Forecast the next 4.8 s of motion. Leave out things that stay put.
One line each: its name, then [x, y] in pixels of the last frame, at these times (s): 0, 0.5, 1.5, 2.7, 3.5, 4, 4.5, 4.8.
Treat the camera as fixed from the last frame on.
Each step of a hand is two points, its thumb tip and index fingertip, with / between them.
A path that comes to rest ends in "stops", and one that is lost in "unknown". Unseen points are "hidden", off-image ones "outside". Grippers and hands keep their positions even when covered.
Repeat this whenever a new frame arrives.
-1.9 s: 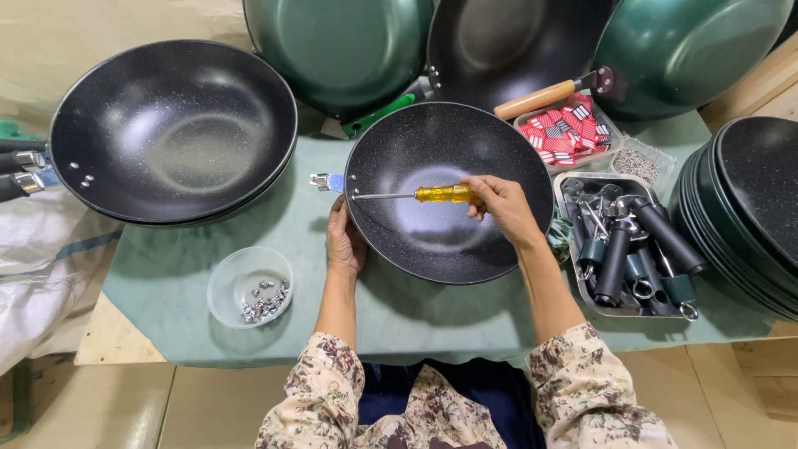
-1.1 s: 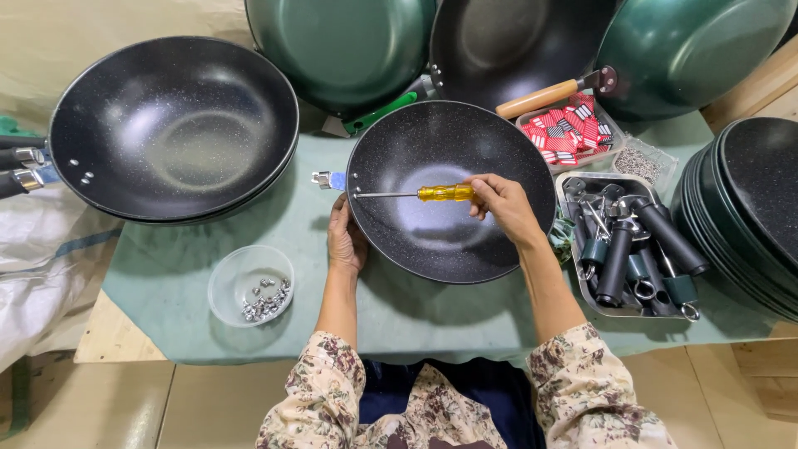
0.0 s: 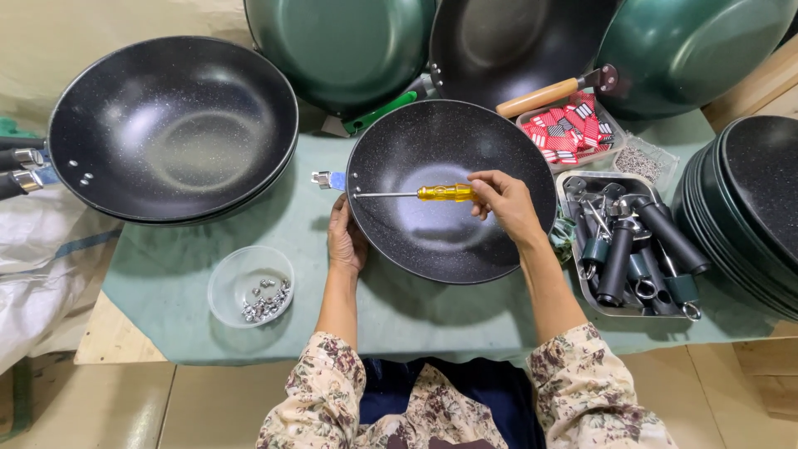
yellow-handled screwdriver: [423, 193] [421, 192] [419, 193] [418, 193] [418, 194] [419, 193] [414, 191] [445, 189]
left hand: [349, 201]/[349, 196] [349, 200]/[349, 195] [346, 200]/[346, 196] [344, 199]/[344, 195] [345, 200]/[345, 195] [346, 200]/[345, 195] [338, 203]/[340, 196] [374, 224]/[379, 213]
right hand: [474, 184]/[468, 178] [472, 191]/[470, 177] [468, 188]/[462, 181] [462, 193]/[458, 178] [465, 191]/[462, 178] [465, 193]/[462, 184] [461, 184]/[457, 179] [496, 193]/[494, 184]

